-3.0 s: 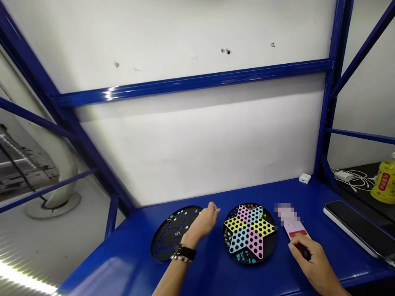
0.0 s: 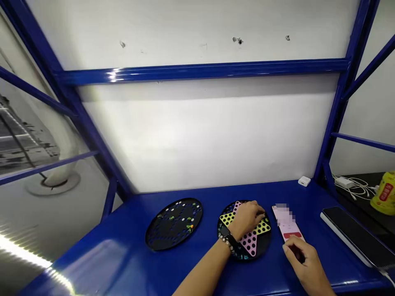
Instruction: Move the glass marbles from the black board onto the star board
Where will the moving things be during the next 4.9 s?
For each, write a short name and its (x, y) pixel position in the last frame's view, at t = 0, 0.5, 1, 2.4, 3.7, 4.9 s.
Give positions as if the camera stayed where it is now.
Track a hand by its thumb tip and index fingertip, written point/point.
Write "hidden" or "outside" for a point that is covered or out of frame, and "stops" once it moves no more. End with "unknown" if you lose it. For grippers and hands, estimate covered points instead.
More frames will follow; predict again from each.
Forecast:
left hand: (263, 213)/(263, 213) (213, 211)/(215, 205) (155, 225)/(156, 225) (195, 220)/(196, 223) (269, 240)/(267, 234) (194, 227)/(192, 229)

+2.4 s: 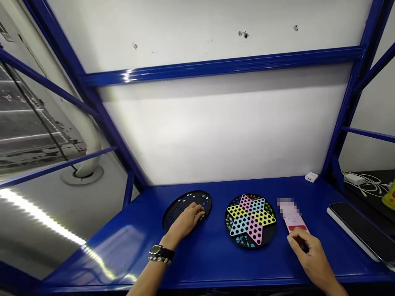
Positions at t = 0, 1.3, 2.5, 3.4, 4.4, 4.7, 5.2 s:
left hand: (203, 211)/(204, 214) (273, 231)/(271, 226) (202, 217)/(200, 219) (203, 196)/(202, 196) (262, 225)/(263, 222) (202, 216)/(201, 218) (208, 222)/(205, 226)

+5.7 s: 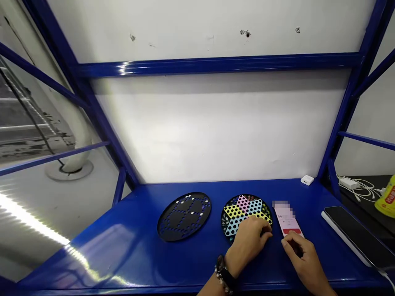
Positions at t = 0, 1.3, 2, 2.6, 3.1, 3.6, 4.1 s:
black round board with printed back: (184, 216) (234, 244) (241, 219) (239, 220) (240, 225) (241, 226) (244, 227)
left hand: (272, 235)/(272, 235) (201, 204)/(195, 220) (227, 203)/(226, 199) (231, 210)/(229, 198) (227, 208)/(228, 201) (225, 206)/(224, 208) (228, 202)/(224, 208)
right hand: (281, 239)/(284, 250) (274, 256)/(276, 225) (259, 220)/(261, 211) (236, 211)/(245, 195) (240, 215)/(248, 199) (241, 215)/(250, 199) (249, 202)/(252, 194)

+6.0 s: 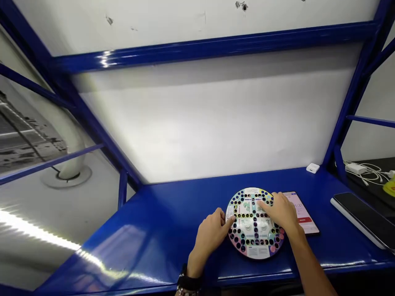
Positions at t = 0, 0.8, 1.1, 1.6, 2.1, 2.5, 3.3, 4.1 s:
black round board with printed back: (255, 223) (180, 217) (184, 217) stops
left hand: (232, 214)/(224, 221) (189, 228)/(189, 234) (206, 223)/(201, 223) (247, 200)/(246, 195) (247, 200)/(247, 199) (246, 201)/(246, 201) (243, 194)/(238, 204) (218, 194)/(221, 196)
right hand: (262, 198)/(270, 200) (264, 214)/(262, 209) (269, 215)/(267, 213) (267, 218)/(265, 217) (266, 220)/(266, 220) (267, 220)/(267, 220) (267, 226)/(268, 225) (271, 225)/(271, 225)

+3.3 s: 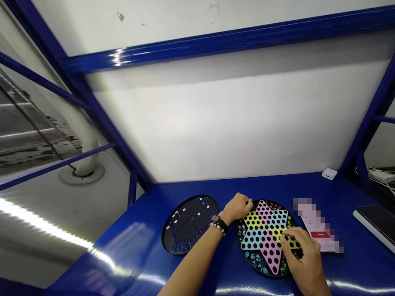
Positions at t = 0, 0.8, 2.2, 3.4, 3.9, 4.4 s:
left hand: (251, 200)/(246, 212) (226, 200)/(229, 202) (213, 203)/(218, 202) (277, 203)/(272, 207) (277, 206)/(272, 209) (265, 197)/(260, 206)
right hand: (280, 239)/(280, 238) (285, 239)/(284, 239) (286, 240)/(286, 243) (282, 223)/(281, 226) (283, 210)/(276, 206) (275, 210)/(273, 203)

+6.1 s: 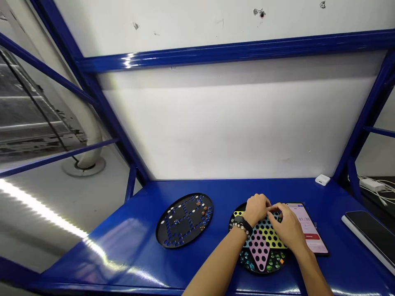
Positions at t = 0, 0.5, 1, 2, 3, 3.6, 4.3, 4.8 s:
left hand: (272, 206)/(270, 209) (267, 204)/(266, 206) (206, 201)/(206, 205) unknown
right hand: (270, 212)/(269, 213) (270, 214)/(269, 215) (270, 213)/(268, 216) (253, 202)/(253, 205) (257, 207)/(258, 210) stops

